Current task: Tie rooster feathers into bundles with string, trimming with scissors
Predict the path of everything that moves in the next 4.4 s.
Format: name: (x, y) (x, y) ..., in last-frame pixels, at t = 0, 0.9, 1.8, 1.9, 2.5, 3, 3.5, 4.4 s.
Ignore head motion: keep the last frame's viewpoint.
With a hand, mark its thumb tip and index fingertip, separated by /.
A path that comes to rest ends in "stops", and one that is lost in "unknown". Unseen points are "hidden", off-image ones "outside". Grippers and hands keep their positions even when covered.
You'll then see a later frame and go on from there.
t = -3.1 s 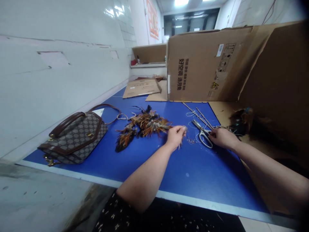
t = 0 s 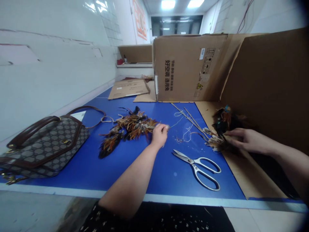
small bunch of rooster feathers: (165, 133) (165, 133) (169, 133) (168, 134) (152, 128) (175, 133) stops
thin wooden stick: (189, 119) (181, 118) (177, 116) (174, 120) (198, 115) (183, 107) (170, 94) (167, 99)
left hand: (167, 127)/(168, 130) (167, 127)/(168, 130) (169, 125)/(171, 129) (168, 124)/(170, 128) (146, 118)/(150, 122) (175, 132)/(177, 135) stops

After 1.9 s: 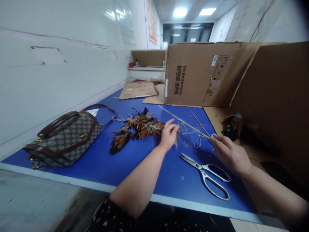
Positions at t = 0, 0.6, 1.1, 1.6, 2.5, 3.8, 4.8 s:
small bunch of rooster feathers: (176, 137) (161, 129) (184, 137) (182, 137) (183, 136) (182, 136) (183, 138)
thin wooden stick: (187, 124) (210, 121) (195, 112) (181, 100) (182, 117) stops
thin wooden stick: (203, 129) (203, 129) (203, 129) (203, 129) hidden (182, 112) (176, 106)
left hand: (177, 127)/(179, 131) (156, 119)/(159, 124) (183, 135)/(185, 139) stops
right hand: (216, 146)/(211, 140) (232, 138)/(231, 133) (218, 120)/(217, 119) (200, 104)/(199, 105) unknown

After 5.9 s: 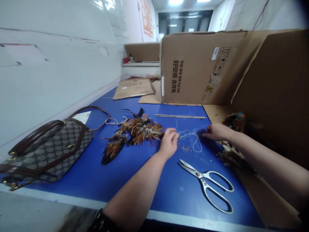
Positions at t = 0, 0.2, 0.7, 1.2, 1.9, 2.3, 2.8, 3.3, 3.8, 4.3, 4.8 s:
small bunch of rooster feathers: (177, 137) (168, 134) (178, 143) (187, 151) (186, 151) (185, 150) (186, 153) (186, 154) (186, 153) (188, 155) (190, 149)
left hand: (176, 136)/(179, 138) (168, 131)/(170, 132) (179, 134)/(181, 136) (189, 140)/(190, 140) (189, 140)/(189, 139) (187, 138)/(185, 139) (191, 142)/(190, 142) (191, 142)/(189, 142) (194, 145)/(190, 149) (197, 149)/(193, 152) (192, 147)/(190, 150)
right hand: (204, 135)/(208, 135) (209, 138)/(211, 140) (202, 137)/(202, 136) (195, 151)/(191, 146) (195, 152)/(189, 146) (196, 152)/(192, 146) (194, 153)/(187, 148) (193, 155)/(187, 151) (196, 150)/(191, 142) (198, 151)/(193, 145) (200, 149)/(194, 147)

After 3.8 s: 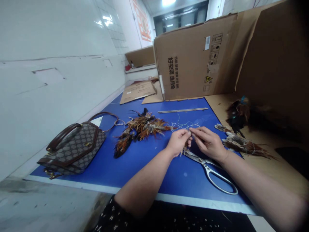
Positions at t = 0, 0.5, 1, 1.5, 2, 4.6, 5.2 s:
small bunch of rooster feathers: (186, 140) (188, 142) (189, 136) (148, 120) (153, 124) stops
white string: (186, 125) (186, 125) (186, 125) (186, 125) (185, 129) hidden (190, 105)
tied brown feather bundle: (246, 146) (246, 146) (246, 146) hidden hidden (236, 136) (236, 136)
left hand: (193, 132)/(191, 137) (195, 135)/(193, 139) (191, 134)/(190, 138) (146, 114)/(149, 115) (151, 120)/(154, 120) stops

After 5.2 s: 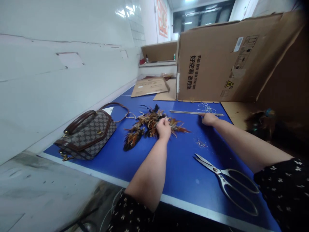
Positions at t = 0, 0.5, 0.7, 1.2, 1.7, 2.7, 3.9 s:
tied brown feather bundle: (257, 150) (257, 150) (257, 150) (257, 150) (257, 150) (264, 148) (258, 148)
right hand: (203, 121)/(199, 116) (206, 138)/(200, 137) (226, 120)/(221, 117) (233, 111)/(236, 114) (220, 126)/(220, 123) (246, 142)/(239, 136) (224, 117)/(223, 117)

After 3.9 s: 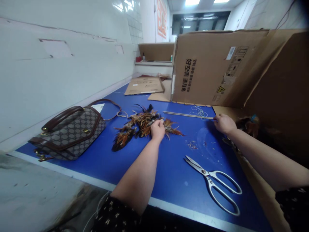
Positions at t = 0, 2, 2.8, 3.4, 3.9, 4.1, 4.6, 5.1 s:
small bunch of rooster feathers: (161, 124) (169, 124) stops
left hand: (162, 122)/(164, 124) (169, 120)/(172, 122) (166, 121)/(166, 124) (166, 122)/(167, 124) (167, 122)/(167, 125) stops
right hand: (215, 121)/(214, 120) (176, 120)/(175, 118) (192, 136)/(192, 128) (231, 146)/(221, 136) (198, 138)/(191, 127) (208, 149)/(202, 131) (192, 153)/(186, 135) (185, 145)/(185, 124)

